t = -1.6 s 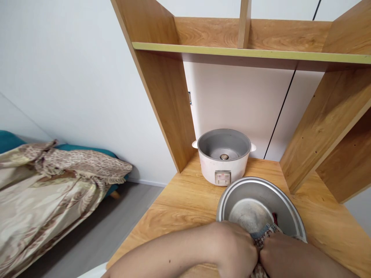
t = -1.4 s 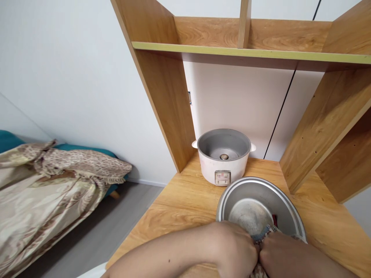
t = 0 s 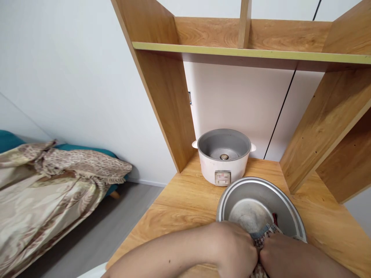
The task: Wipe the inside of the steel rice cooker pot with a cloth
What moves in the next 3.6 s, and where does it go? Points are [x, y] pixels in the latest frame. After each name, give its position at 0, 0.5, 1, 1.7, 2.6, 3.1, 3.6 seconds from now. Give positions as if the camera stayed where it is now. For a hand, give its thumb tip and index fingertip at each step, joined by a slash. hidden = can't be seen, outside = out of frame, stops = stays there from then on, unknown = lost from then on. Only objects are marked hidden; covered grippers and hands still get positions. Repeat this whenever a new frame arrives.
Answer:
left hand: outside/[234, 270] outside/[233, 277] outside/[233, 277] outside/[233, 277] outside/[234, 277] outside outside/[232, 275]

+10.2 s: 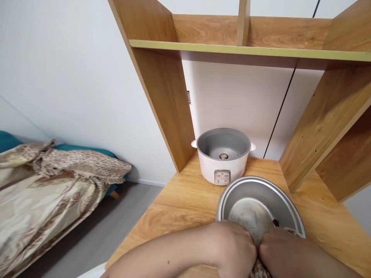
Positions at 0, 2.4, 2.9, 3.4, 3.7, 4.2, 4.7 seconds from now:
brown patterned cloth with blue trim: [261, 253] [255, 240] [255, 238] [261, 241] [256, 246] [257, 248] [256, 246]
right hand: outside/[268, 277] outside outside outside outside/[263, 277] [253, 270]/[262, 273] [258, 274]/[264, 270]

